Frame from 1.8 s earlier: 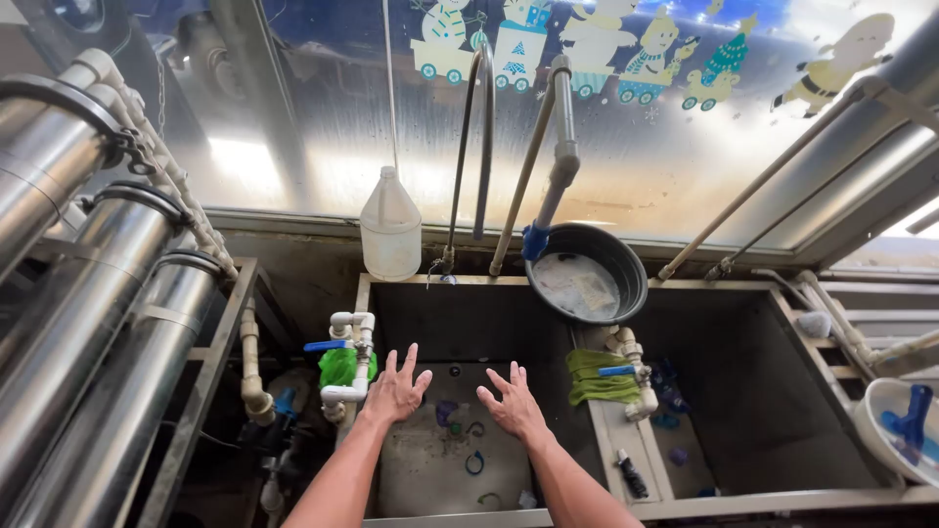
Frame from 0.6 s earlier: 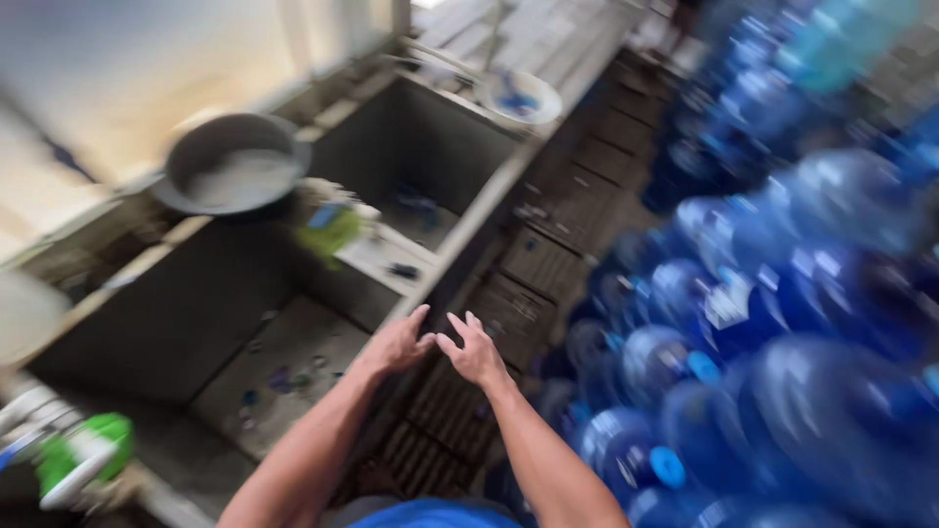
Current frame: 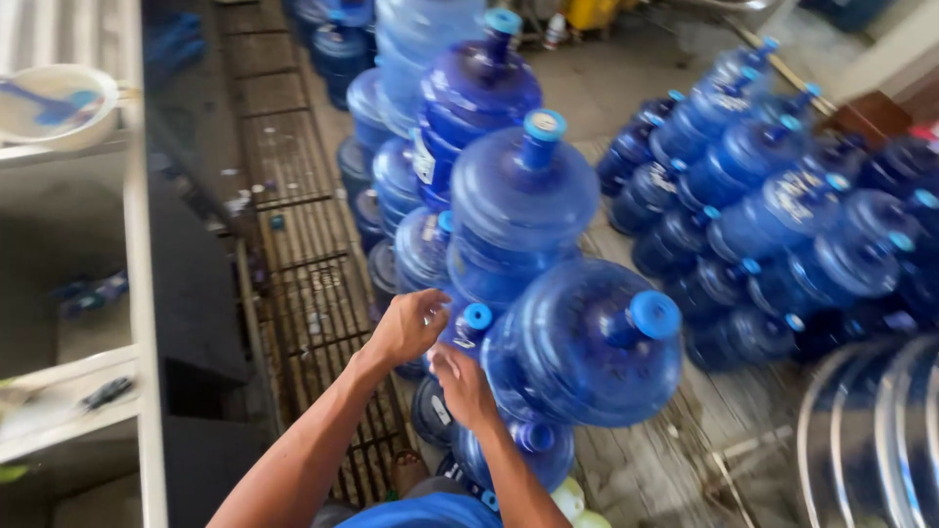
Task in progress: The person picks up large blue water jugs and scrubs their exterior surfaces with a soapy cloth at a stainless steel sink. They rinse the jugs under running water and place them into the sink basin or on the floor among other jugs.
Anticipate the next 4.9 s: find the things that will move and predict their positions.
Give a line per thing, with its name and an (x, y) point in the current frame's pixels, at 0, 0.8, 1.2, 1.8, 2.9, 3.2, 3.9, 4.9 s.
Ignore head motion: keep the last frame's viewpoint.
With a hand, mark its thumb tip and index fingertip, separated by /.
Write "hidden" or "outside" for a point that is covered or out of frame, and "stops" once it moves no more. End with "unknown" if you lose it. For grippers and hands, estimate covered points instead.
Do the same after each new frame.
blue water jug with plain blue cap: (581, 345) (556, 291) (345, 333) outside outside outside outside outside
left hand: (445, 315)/(449, 302) (596, 258)/(584, 228) (261, 307)/(211, 280) outside outside outside outside outside
right hand: (434, 356)/(425, 351) (501, 436)/(498, 424) (453, 418)/(454, 424) (100, 512)/(116, 489) outside outside outside outside

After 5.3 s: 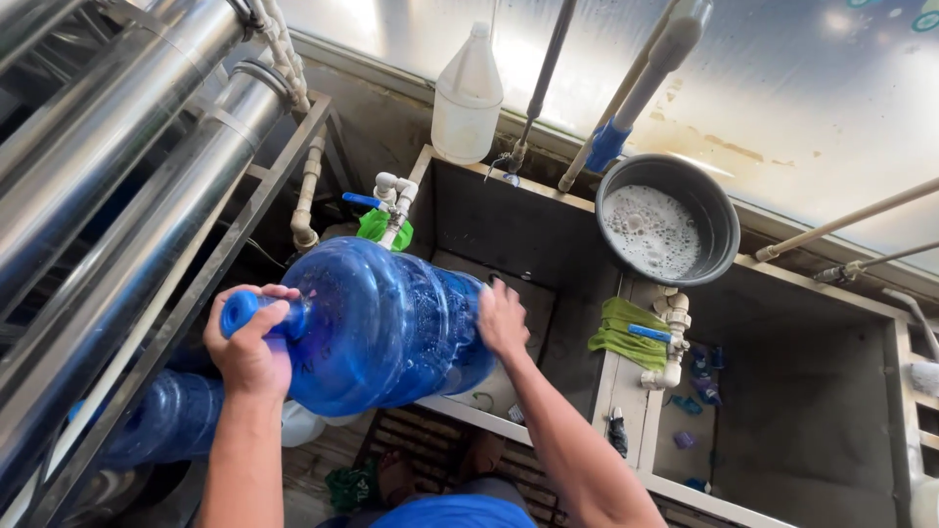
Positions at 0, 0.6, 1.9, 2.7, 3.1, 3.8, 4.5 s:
blue water jug with plain blue cap: (379, 326) (361, 329) (341, 341) (334, 330) (366, 314) stops
small white scrubbing cloth: (491, 293) (462, 281) (415, 258) (457, 286) (399, 281) (407, 295) (407, 296)
left hand: (291, 305)/(260, 292) (281, 334)/(246, 299) (249, 329)/(205, 303) (219, 275)/(172, 266) (259, 229)/(240, 240) (248, 248)/(229, 243) (245, 242)/(217, 234)
right hand: (483, 299)/(489, 281) (465, 284)/(467, 262) (419, 260)/(404, 242) (452, 289)/(447, 270) (389, 299)/(410, 259) (395, 313)/(412, 274) (394, 313)/(406, 280)

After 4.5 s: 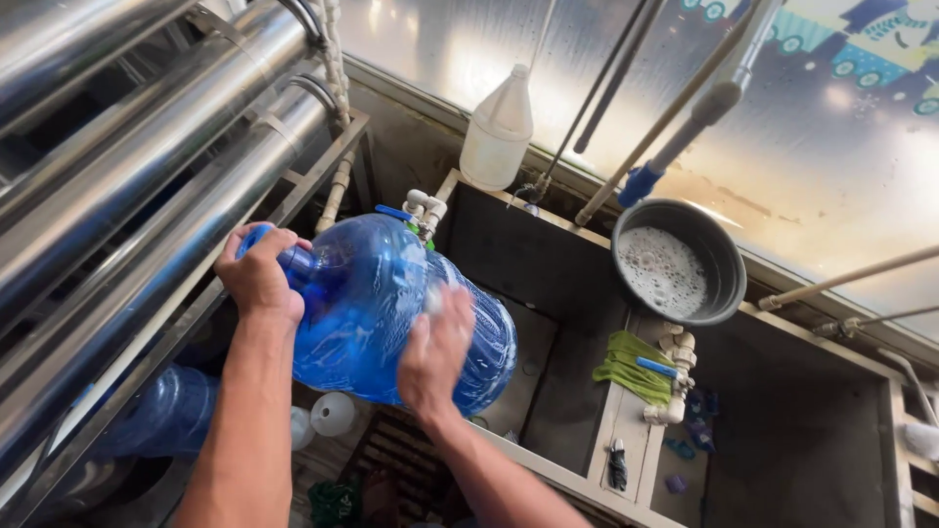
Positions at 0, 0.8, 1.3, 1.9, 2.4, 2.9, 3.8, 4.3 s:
blue water jug with plain blue cap: (393, 315) (408, 300) (449, 305) (561, 352) (574, 370) (590, 353) (478, 344) (389, 322)
small white scrubbing cloth: (436, 302) (425, 261) (511, 356) (626, 386) (631, 340) (629, 333) (559, 335) (467, 277)
left hand: (294, 235)/(268, 225) (335, 232)/(317, 219) (452, 254)/(432, 233) (641, 356)/(638, 326) (608, 416)/(624, 388) (617, 394)/(627, 367) (543, 367)/(551, 337) (394, 355)/(403, 334)
right hand: (422, 317)/(436, 287) (416, 264)/(421, 232) (511, 362)/(515, 343) (583, 391)/(625, 372) (629, 346)/(632, 331) (622, 341)/(632, 319) (554, 337)/(574, 322) (467, 281)/(466, 260)

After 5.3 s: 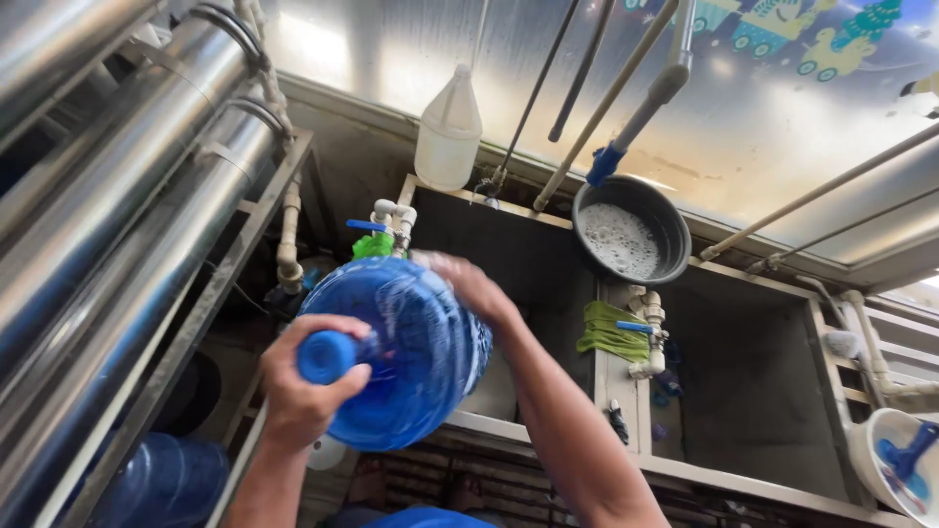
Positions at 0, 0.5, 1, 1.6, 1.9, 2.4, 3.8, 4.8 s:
blue water jug with plain blue cap: (390, 349) (385, 353) (364, 352) (371, 356) (354, 354) (385, 335) (406, 338) (335, 347)
small white scrubbing cloth: (423, 261) (397, 321) (476, 302) (359, 265) (479, 335) (435, 277) (520, 329) (449, 315)
left hand: (366, 365)/(355, 336) (315, 346)/(285, 337) (253, 358)/(203, 337) (323, 370)/(298, 344) (205, 330)/(166, 329) (287, 317)/(259, 279) (339, 334)/(313, 298) (212, 310)/(156, 291)
right hand: (428, 262)/(414, 258) (394, 333)/(394, 293) (478, 307)/(473, 287) (360, 266)/(337, 262) (480, 341)/(488, 316) (431, 280)/(419, 262) (519, 335)/(517, 337) (450, 315)/(441, 295)

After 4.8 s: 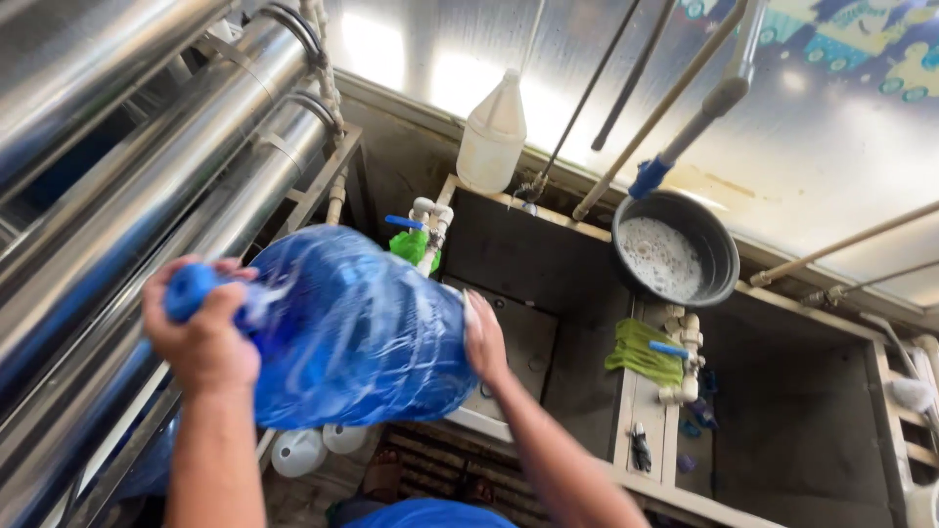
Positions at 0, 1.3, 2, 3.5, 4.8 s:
blue water jug with plain blue cap: (352, 334) (374, 328) (482, 282) (698, 421) (707, 443)
small white scrubbing cloth: (471, 314) (487, 283) (567, 398) (770, 479) outside
left hand: (239, 285)/(189, 261) (222, 329)/(221, 288) (422, 176)/(390, 157) (712, 434)/(715, 419) (720, 511)/(717, 502)
right hand: (472, 314)/(466, 292) (488, 283)/(479, 274) (586, 376)/(581, 373) (786, 471)/(766, 471) outside

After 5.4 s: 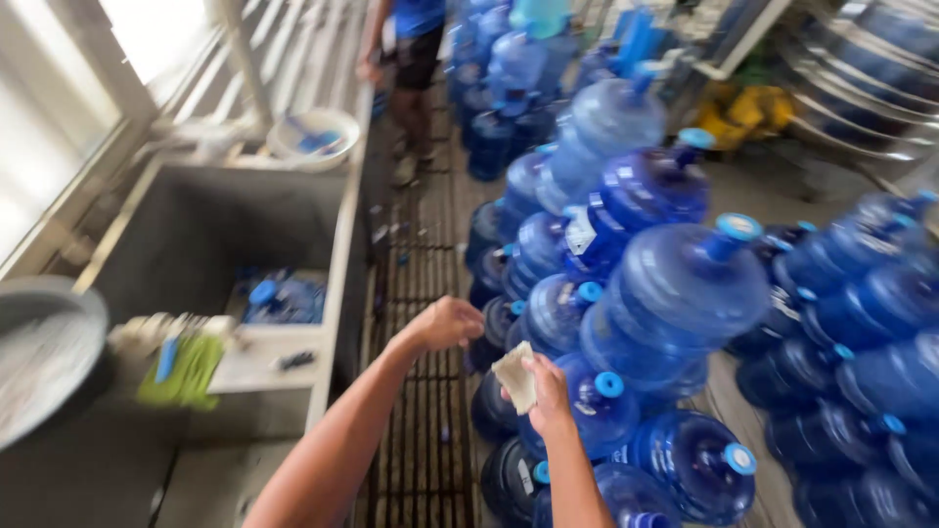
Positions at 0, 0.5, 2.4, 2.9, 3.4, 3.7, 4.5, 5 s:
dark blue water jug with white-labeled cap: (693, 465) (693, 465) outside (638, 484) (440, 435) (329, 438) outside outside
small white scrubbing cloth: (516, 377) (655, 510) outside outside (616, 521) (604, 437) (285, 408) (118, 379)
left hand: (480, 331)/(481, 321) (645, 430)/(648, 423) outside (654, 396)/(640, 338) (402, 400)/(363, 352) (261, 389)/(202, 359) outside outside
right hand: (522, 360)/(519, 356) (672, 498)/(666, 490) outside unknown

